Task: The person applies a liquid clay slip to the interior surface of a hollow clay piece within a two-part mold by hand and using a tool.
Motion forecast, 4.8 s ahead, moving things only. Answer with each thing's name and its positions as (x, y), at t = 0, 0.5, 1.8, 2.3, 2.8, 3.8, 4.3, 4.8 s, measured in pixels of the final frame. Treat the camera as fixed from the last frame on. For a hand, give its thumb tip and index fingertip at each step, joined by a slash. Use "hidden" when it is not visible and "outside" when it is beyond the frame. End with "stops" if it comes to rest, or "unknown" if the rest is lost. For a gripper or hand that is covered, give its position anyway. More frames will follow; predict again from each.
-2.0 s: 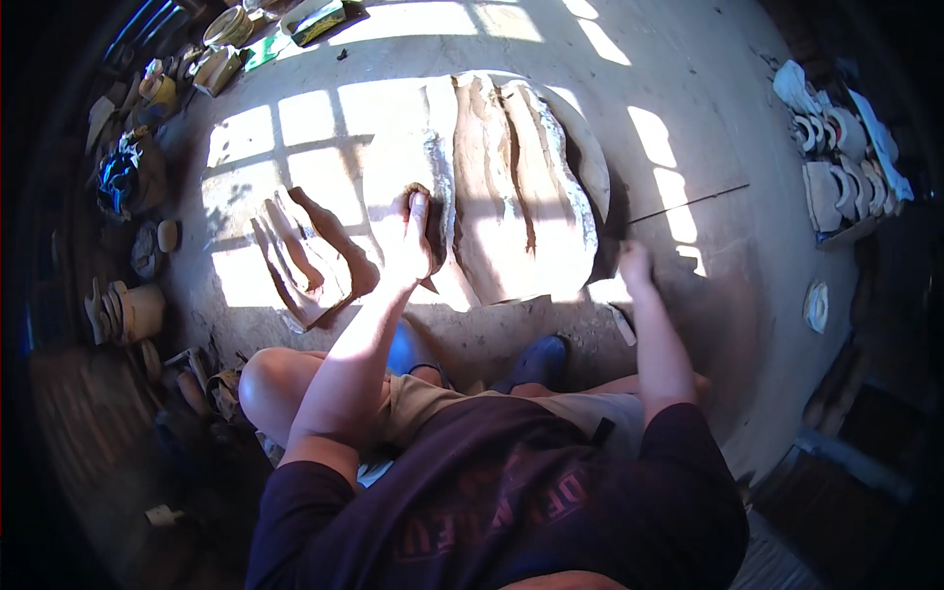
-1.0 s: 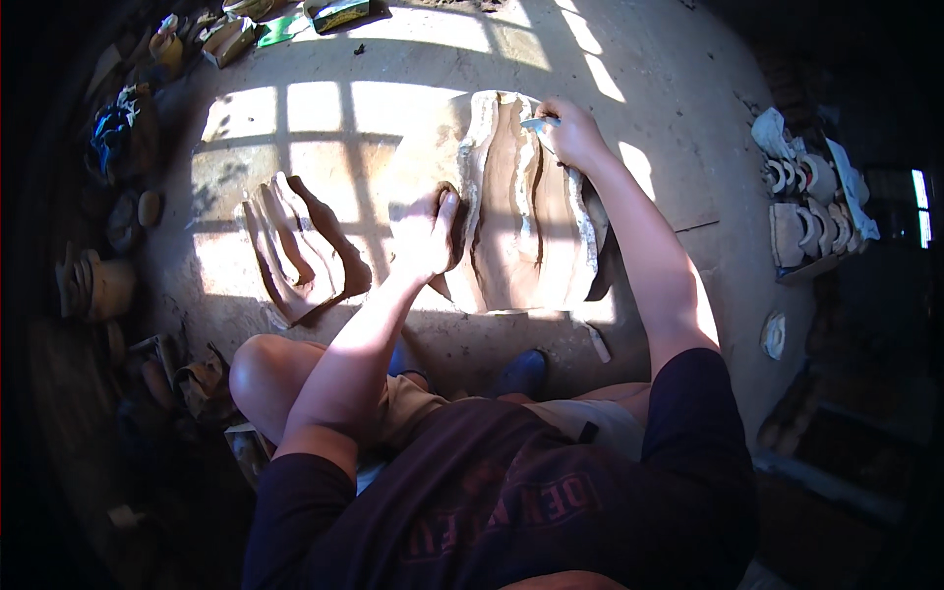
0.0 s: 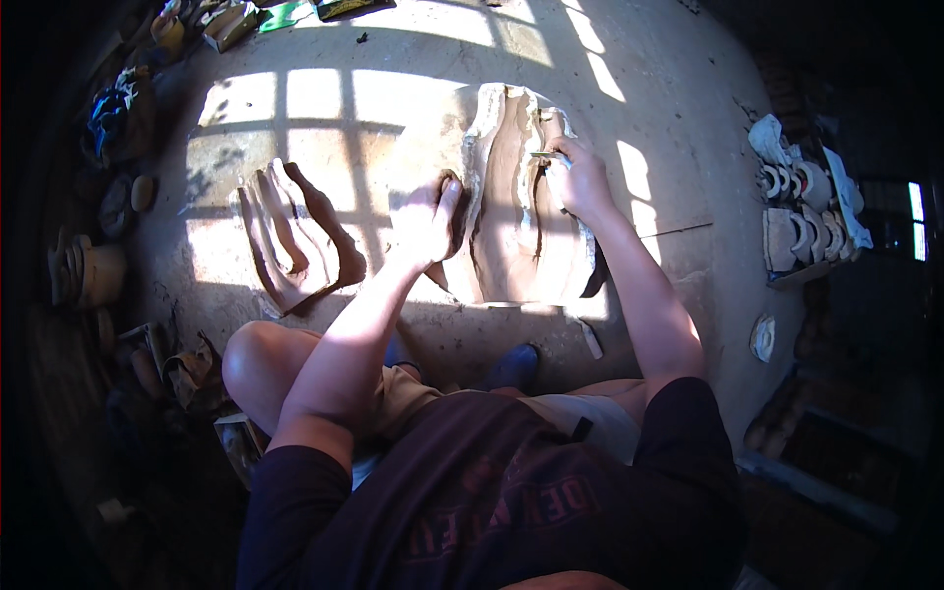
clay-lined plaster mold half: (522, 196) (525, 198) (530, 200) (533, 199) (534, 194) (534, 186) (546, 186) (528, 205)
blue scraper tool: (550, 156) (543, 197) (577, 228) (581, 230) (578, 223) (570, 293) (564, 332) (564, 332)
lump of soft clay: (445, 181) (446, 180) (469, 222) (478, 233) (483, 241) (539, 315) (416, 149) (408, 157)
round turntable: (487, 193) (487, 193) (497, 193) (500, 195) (498, 193) (511, 195) stops
left hand: (454, 195)/(457, 181) (456, 201)/(459, 179) (478, 227)/(473, 216) (487, 235)/(487, 221) (497, 241)/(496, 233) (525, 280)/(552, 304) (412, 155)/(392, 135) (406, 160)/(409, 149)
right hand: (558, 160)/(551, 146) (551, 188)/(540, 171) (576, 236)/(572, 221) (582, 239)/(581, 224) (579, 226)/(577, 222) (526, 341)/(544, 310) (640, 170)/(638, 169) (633, 179)/(625, 183)

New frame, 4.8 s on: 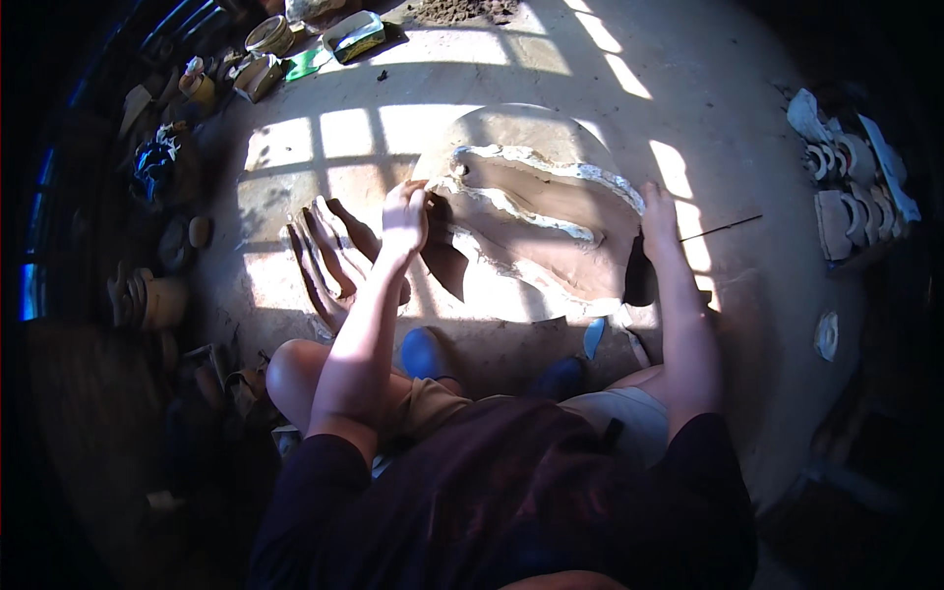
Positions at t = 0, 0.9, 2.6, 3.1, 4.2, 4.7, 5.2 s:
lump of soft clay: (417, 195) (432, 147) (541, 239) (531, 280) (517, 260) (417, 156) (435, 157)
left hand: (415, 198)/(418, 186) (455, 167)/(453, 150) (528, 183)/(570, 191) (499, 262)/(547, 202) (511, 243)/(520, 258) (424, 148)/(419, 152) (449, 158)/(439, 158)
right hand: (642, 180)/(639, 185) (642, 203)/(636, 207) (530, 299)/(579, 217) (530, 286)/(565, 216) (512, 271)/(520, 245) (483, 169)/(486, 160) (467, 172)/(472, 169)

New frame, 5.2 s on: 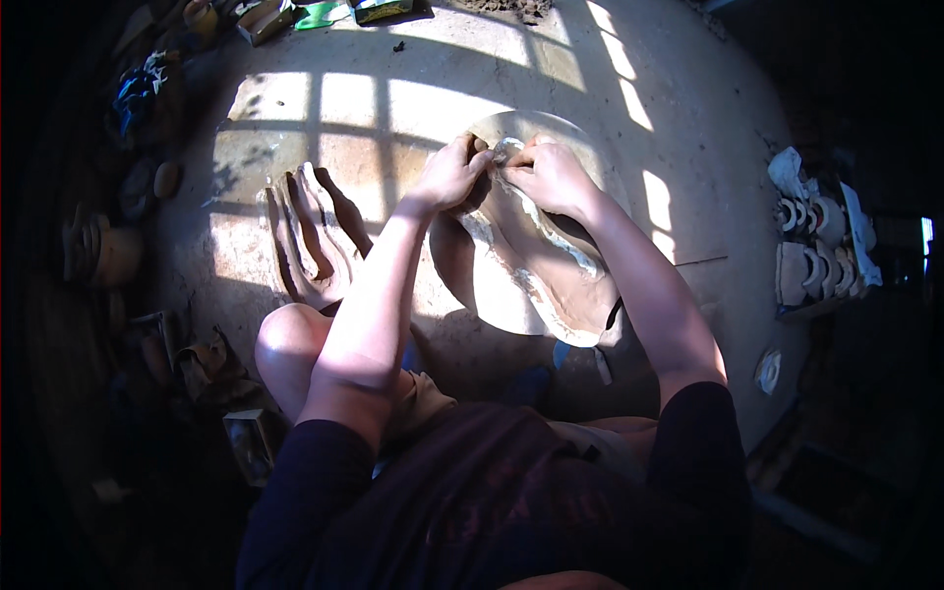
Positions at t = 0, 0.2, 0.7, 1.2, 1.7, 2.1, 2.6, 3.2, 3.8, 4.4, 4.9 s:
lump of soft clay: (478, 147) (483, 149) (478, 150) (481, 150) (471, 152) (476, 149) (479, 146) (601, 302) hidden hidden hidden
left hand: (494, 153)/(479, 149) (511, 163)/(488, 155) (508, 173)/(483, 150) (510, 174)/(481, 152) (507, 180)/(476, 150) (510, 179)/(480, 149) (505, 166)/(479, 145) (606, 282)/(605, 286) (680, 244)/(663, 239) (685, 297)/(661, 280) (685, 320)/(667, 299)
right hand: (513, 174)/(515, 170) (511, 178)/(516, 176) (528, 189)/(531, 183) (535, 206)/(535, 196) (542, 204)/(543, 194) (556, 208)/(534, 195) (578, 251)/(566, 242) (647, 334)/(654, 326) (575, 560)/(572, 568) (586, 584)/outside (584, 574)/(585, 578)

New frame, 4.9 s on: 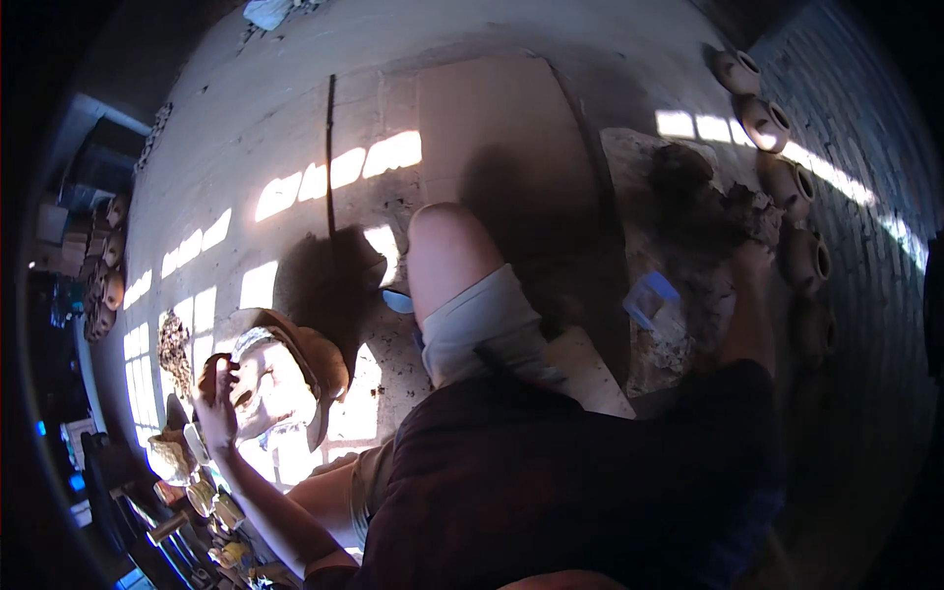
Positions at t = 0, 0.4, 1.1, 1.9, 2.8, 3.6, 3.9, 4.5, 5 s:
clay-lined plaster mold half: (277, 381) (277, 381) (277, 381) (277, 381) (277, 381) (282, 369) stops
lump of soft clay: hidden hidden (237, 379) (273, 400) (251, 397) (234, 411) stops
left hand: (226, 357)/(235, 350) (249, 346)/(261, 339) (235, 373)/(231, 345) (249, 407)/(290, 404) (234, 403)/(253, 398) (233, 401)/(236, 414) stops
right hand: (753, 255)/(762, 250) (658, 178)/(665, 166) (230, 431)/(203, 367) (287, 405)/(261, 390) (255, 388)/(255, 383) (242, 391)/(245, 384) (250, 388)/(251, 379) (258, 383)/(264, 373) (262, 376)/(267, 366)

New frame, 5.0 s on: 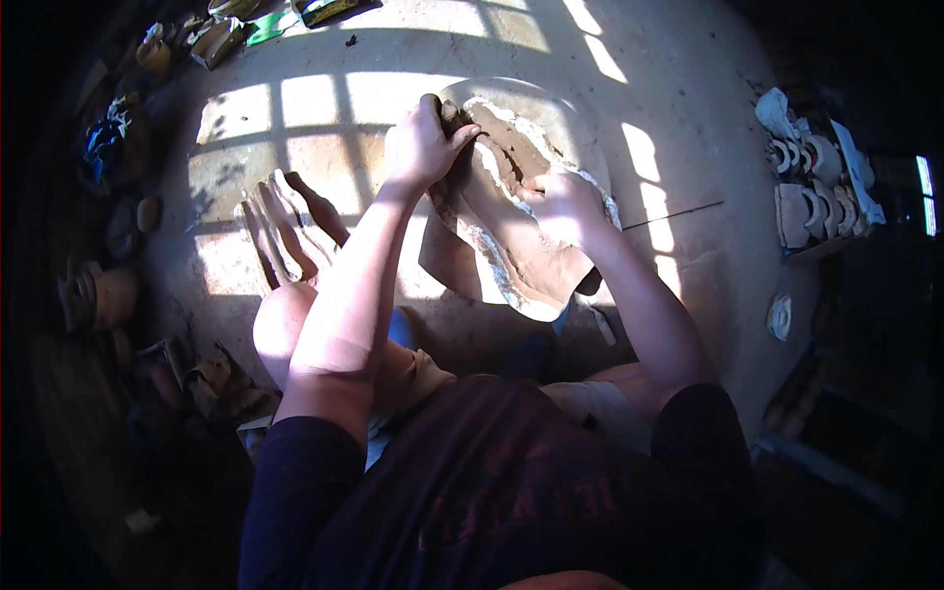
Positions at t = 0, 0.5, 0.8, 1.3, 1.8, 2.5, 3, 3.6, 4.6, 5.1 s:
clay-lined plaster mold half: (528, 209) (524, 210) (523, 208) (520, 202) (522, 196) (544, 181) (546, 169) (541, 167) (540, 175) (540, 176)
lump of soft clay: (448, 114) (444, 116) (439, 117) (410, 138) (401, 184) (433, 198) (453, 225) (470, 233) (474, 236) (462, 234)
left hand: (477, 128)/(437, 116) (473, 131)/(432, 118) (464, 123)/(429, 114) (431, 134)/(410, 135) (415, 174)/(399, 182) (450, 192)/(437, 201) (465, 223)/(448, 216) (489, 234)/(478, 223) (499, 249)/(481, 249) (483, 232)/(484, 239)
right hand: (527, 191)/(532, 192) (536, 208)/(540, 204) (541, 214)/(543, 208) (557, 222)/(565, 199) (520, 212)/(525, 181) (496, 240)/(502, 198) (512, 276)/(517, 224) (526, 229)/(516, 212) (532, 300)/(530, 241) (527, 279)/(531, 241)

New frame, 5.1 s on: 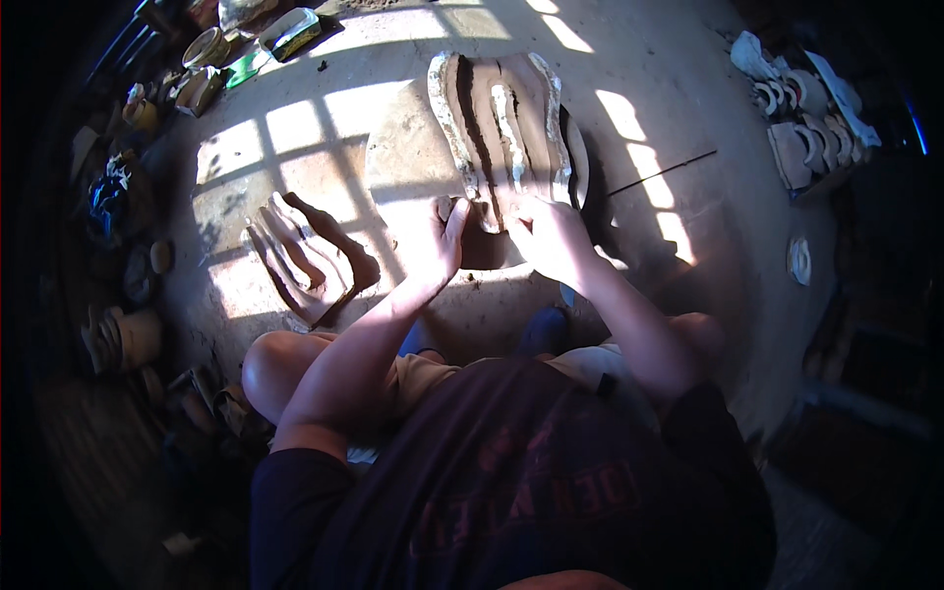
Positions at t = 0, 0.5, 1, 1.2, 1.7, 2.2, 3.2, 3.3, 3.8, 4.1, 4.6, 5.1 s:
clay-lined plaster mold half: (506, 140) (504, 136) (501, 137) (505, 134) (504, 136) (507, 137) (507, 136) (505, 136) (500, 134) (504, 136) (496, 136) (503, 119)
lump of soft clay: (445, 209) (489, 223) (435, 179) (446, 183) (455, 188) (457, 192) (449, 186) (447, 187) (447, 184) (450, 186) (446, 186) (481, 199)
left hand: (464, 203)/(467, 211) (499, 216)/(506, 238) (448, 174)/(447, 181) (470, 184)/(453, 184) (482, 202)/(453, 186) (482, 205)/(454, 188) (469, 189)/(452, 182) (468, 190)/(451, 183) (464, 188)/(450, 183) (464, 188)/(454, 184) (458, 188)/(453, 185) (482, 186)/(488, 206)
right hand: (512, 238)/(511, 203) (506, 236)/(505, 227) (515, 183)/(503, 174) (507, 189)/(494, 181) (495, 160)/(502, 136) (488, 129)/(491, 99) (500, 206)/(502, 203) (501, 208)/(504, 203) (510, 180)/(512, 170) (519, 242)/(514, 235) (485, 183)/(497, 187) (525, 207)/(539, 205)

